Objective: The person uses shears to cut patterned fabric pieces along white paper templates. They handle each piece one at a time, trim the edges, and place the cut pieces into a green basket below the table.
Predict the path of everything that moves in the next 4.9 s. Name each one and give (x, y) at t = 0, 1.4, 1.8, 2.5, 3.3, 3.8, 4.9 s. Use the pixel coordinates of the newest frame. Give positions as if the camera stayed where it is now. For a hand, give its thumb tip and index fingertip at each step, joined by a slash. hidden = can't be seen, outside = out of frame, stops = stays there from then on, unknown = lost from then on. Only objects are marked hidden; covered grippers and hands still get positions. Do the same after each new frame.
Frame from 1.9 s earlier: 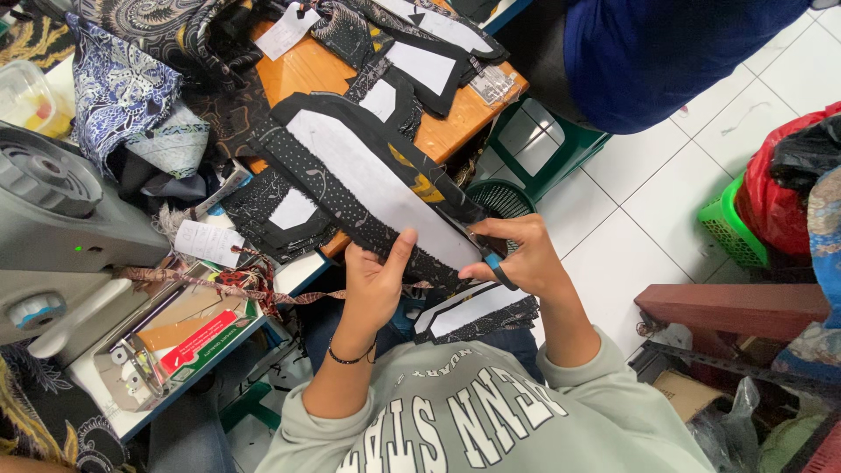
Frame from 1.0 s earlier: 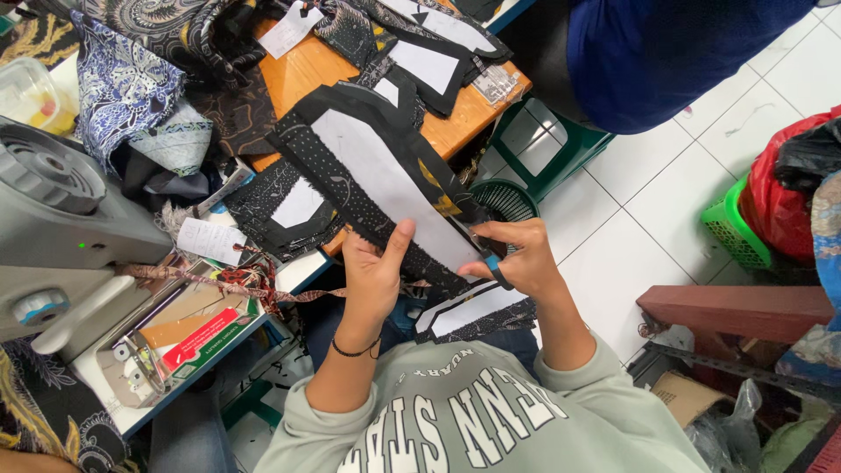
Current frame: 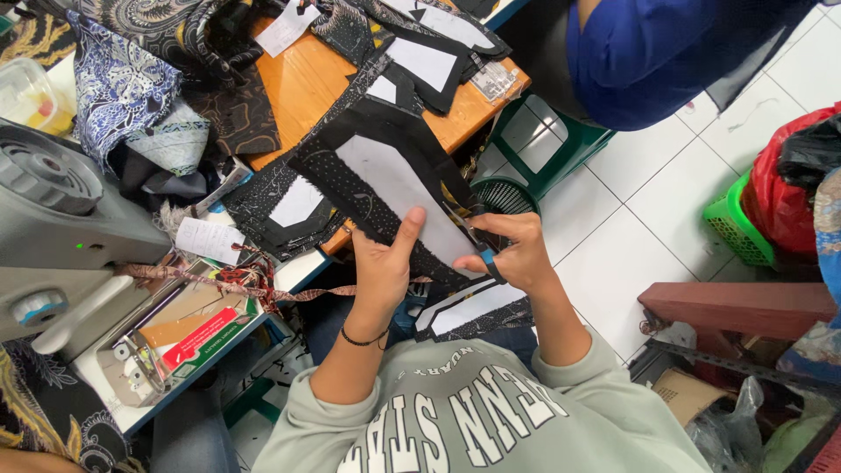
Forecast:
black patterned fabric piece with white template: (397, 193) (411, 205) (416, 208) (424, 214) (429, 220) (433, 222) (422, 229)
left hand: (418, 215)/(409, 192) (413, 212)/(412, 197) (416, 215)/(416, 199) (415, 210)/(417, 195) (420, 213)/(425, 199) (426, 210)/(434, 205) (415, 199)/(432, 179)

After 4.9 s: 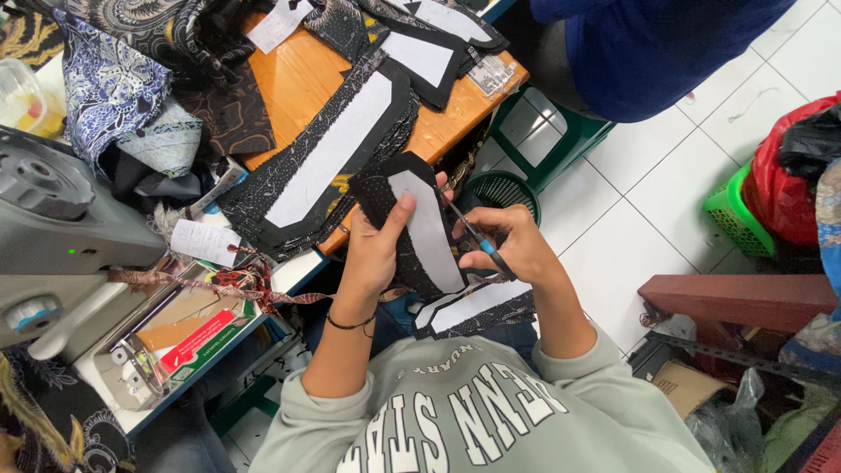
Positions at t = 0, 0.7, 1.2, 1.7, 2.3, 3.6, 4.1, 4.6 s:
blue-handled shears: (481, 240) (483, 237) (482, 237) (477, 232) (500, 209) (447, 258) (447, 247) (446, 245)
black patterned fabric piece with white template: (418, 226) (427, 236) (426, 236) (423, 235) (428, 242) (333, 214) (358, 219) (359, 221)
left hand: (411, 196)/(428, 176) (426, 210)/(440, 199) (425, 213)/(438, 202) (421, 217)/(436, 209) (434, 217)/(441, 213) (342, 204)/(347, 156) (368, 214)/(375, 173) (374, 216)/(383, 179)
right hand: (457, 266)/(463, 238) (459, 261)/(463, 232) (457, 261)/(460, 230) (450, 254)/(464, 229) (469, 233)/(467, 193) (421, 282)/(426, 248) (418, 265)/(426, 239) (418, 263)/(428, 238)

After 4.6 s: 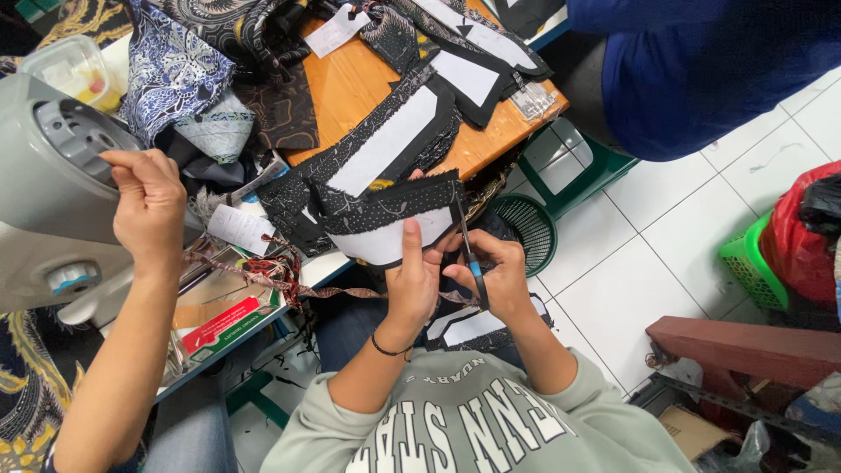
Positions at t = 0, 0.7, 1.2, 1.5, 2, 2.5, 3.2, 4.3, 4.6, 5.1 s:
blue-handled shears: (472, 259) (474, 253) (474, 251) (462, 318) (421, 393) (446, 292) (390, 295) (421, 295) (390, 297) (384, 281)
black patterned fabric piece with white template: (392, 226) (392, 239) (390, 244) (362, 182) (507, 305) (476, 320) stops
bunch of dark fabric scraps: hidden hidden hidden (500, 238) (500, 238) (500, 238) (490, 223) hidden hidden hidden
left hand: (408, 223)/(419, 189) (416, 236)/(431, 216) (418, 242)/(438, 228) (398, 175)/(404, 178) (476, 329)/(489, 310) (435, 292)/(458, 268) (384, 291)/(406, 290) (413, 294)/(435, 293) (386, 290)/(405, 287) (379, 270)/(400, 270)
right hand: (444, 272)/(454, 250) (445, 267)/(453, 243) (444, 262)/(455, 241) (436, 339)/(443, 305) (414, 429)/(403, 389) (433, 301)/(451, 280) (505, 262)/(494, 237) (536, 232)/(515, 257) (512, 238)/(487, 250) (624, 320)/(561, 265)

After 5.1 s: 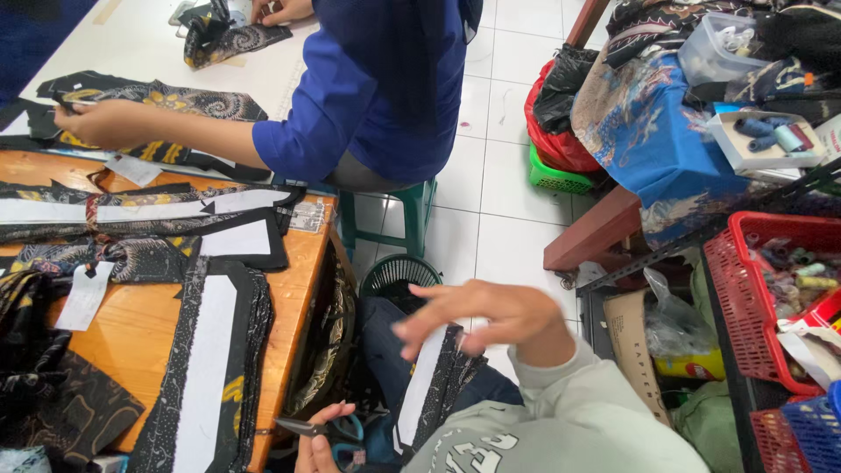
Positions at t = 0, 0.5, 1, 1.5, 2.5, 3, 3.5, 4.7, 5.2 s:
blue-handled shears: (328, 432) (331, 432) (313, 424) (343, 376) (369, 360) (329, 306) (338, 320) (366, 379) (365, 381)
black patterned fabric piece with white template: (206, 374) (206, 374) (206, 374) (206, 374) (43, 403) (148, 443) (234, 422) (247, 447) (245, 453)
left hand: (315, 430)/(334, 408) (318, 431)/(338, 407) (308, 431)/(333, 403) (300, 384)/(307, 349) (93, 416)/(77, 383) (189, 468)/outside (248, 422)/(260, 380) (264, 421)/(288, 375) (262, 426)/(285, 375)
right hand: (467, 345)/(407, 334) (412, 310)/(387, 292) (389, 344)/(369, 324) (351, 386)/(328, 343) (379, 401)/(336, 351) (310, 359)/(305, 312) (333, 362)/(318, 313) (365, 422)/(343, 374) (363, 424)/(341, 375)

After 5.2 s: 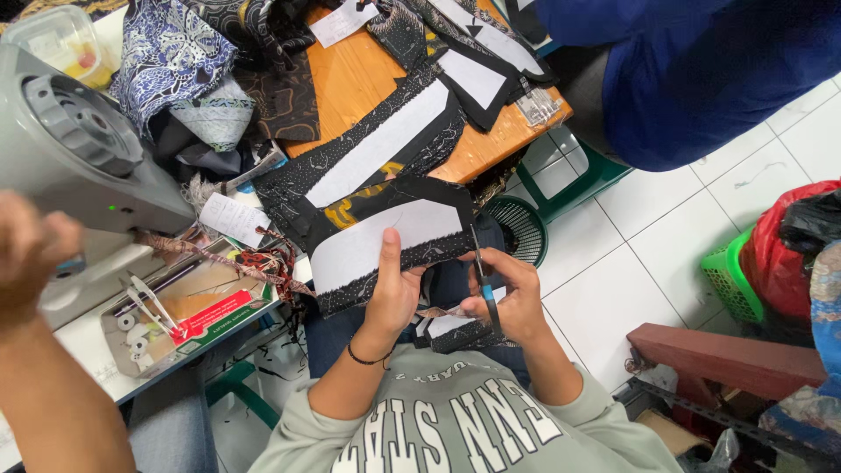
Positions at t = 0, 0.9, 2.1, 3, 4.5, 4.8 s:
blue-handled shears: (484, 281) (493, 276) (500, 272) (522, 282) (519, 278) (515, 275)
black patterned fabric piece with white template: (390, 242) (399, 252) (405, 259) (410, 235) (413, 241) (414, 242)
left hand: (386, 234)/(424, 217) (402, 247)/(438, 232) (412, 255)/(448, 243) (428, 237)/(442, 237) (430, 242)/(442, 242) (434, 246)/(443, 245)
right hand: (458, 308)/(465, 258) (464, 294)/(479, 258) (471, 284)/(481, 251) (504, 314)/(501, 272) (496, 302)/(501, 269) (493, 298)/(498, 265)

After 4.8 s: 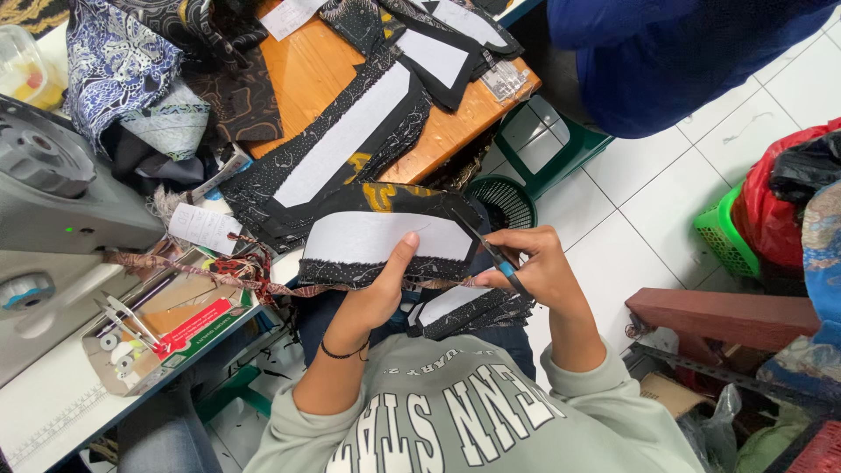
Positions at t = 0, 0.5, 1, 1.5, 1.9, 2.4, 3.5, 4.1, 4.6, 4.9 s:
blue-handled shears: (497, 259) (493, 255) (493, 248) (507, 220) (465, 207) (467, 257) (456, 264) stops
black patterned fabric piece with white template: (388, 236) (394, 240) (397, 238) (432, 146) (417, 173) (381, 182) (380, 196) stops
left hand: (411, 238)/(422, 236) (418, 242)/(426, 241) (425, 236)/(435, 231) (420, 132)/(418, 101) (407, 206)/(416, 190) (376, 218)/(378, 193) (380, 228)/(392, 210) (384, 231)/(398, 217) stops
right hand: (476, 284)/(478, 250) (469, 280)/(476, 246) (472, 266)/(478, 240) (472, 227)/(487, 198) (440, 212)/(454, 184) (437, 283)/(446, 228) (434, 289)/(438, 255) (433, 289)/(437, 253) (430, 285)/(439, 256) (430, 281)/(439, 255)

